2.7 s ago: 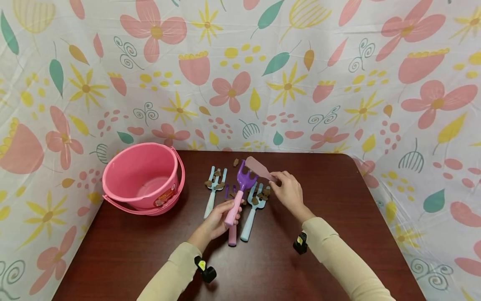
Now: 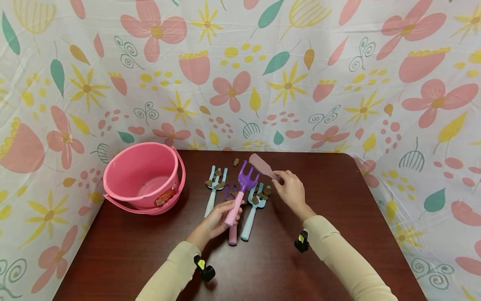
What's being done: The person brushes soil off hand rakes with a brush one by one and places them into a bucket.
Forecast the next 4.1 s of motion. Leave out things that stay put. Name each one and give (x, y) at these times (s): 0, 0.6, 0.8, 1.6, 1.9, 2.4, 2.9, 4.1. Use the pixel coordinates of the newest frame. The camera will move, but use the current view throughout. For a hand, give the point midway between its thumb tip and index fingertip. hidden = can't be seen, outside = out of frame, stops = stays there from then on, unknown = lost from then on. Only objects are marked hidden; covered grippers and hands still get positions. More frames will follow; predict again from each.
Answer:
pink brush: (265, 169) (263, 170) (258, 175) (261, 170) (262, 170) (267, 170) stops

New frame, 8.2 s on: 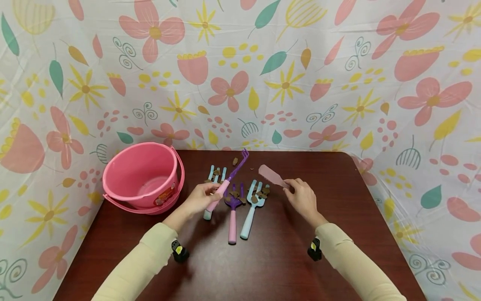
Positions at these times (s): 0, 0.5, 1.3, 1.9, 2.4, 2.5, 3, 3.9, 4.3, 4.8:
purple hand rake with pink handle: (226, 182) (224, 178) (209, 174) (179, 166) (163, 166) (158, 165) (141, 165) (127, 171) (128, 169) (129, 173)
left hand: (230, 192) (225, 186) (207, 179) (179, 171) (161, 172) (156, 171) (139, 172) (123, 176) stops

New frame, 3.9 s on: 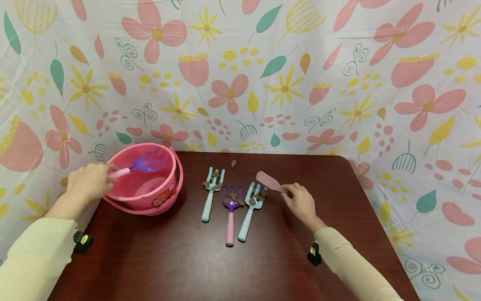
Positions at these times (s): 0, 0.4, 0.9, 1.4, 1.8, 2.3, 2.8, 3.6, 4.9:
purple hand rake with pink handle: (129, 170) (130, 168) (131, 172) (136, 176) (140, 181) (132, 189) (128, 186) stops
left hand: (122, 175) (124, 172) (123, 175) (127, 176) (133, 178) (132, 175) (136, 174) (168, 166) (212, 185)

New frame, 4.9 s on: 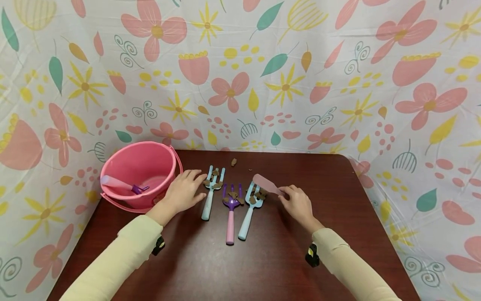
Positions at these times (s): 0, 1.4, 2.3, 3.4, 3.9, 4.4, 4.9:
pink brush: (268, 185) (268, 186) (268, 188) (262, 186) (256, 184) (249, 182) (245, 183)
light blue hand rake: (211, 191) (211, 191) (210, 191) (214, 186) (221, 184) (228, 184) (231, 185)
left hand: (213, 184) (219, 201) (215, 201) (214, 198) (220, 196) (226, 195) (229, 195)
right hand: (287, 193) (286, 194) (286, 195) (280, 194) (275, 191) (267, 189) (264, 190)

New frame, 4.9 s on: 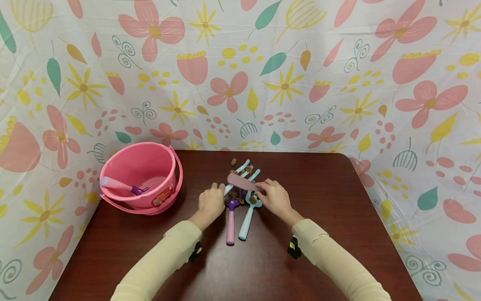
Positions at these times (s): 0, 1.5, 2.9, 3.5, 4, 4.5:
right hand: (263, 190) (273, 186) (270, 185) (272, 184) (264, 185) (268, 185)

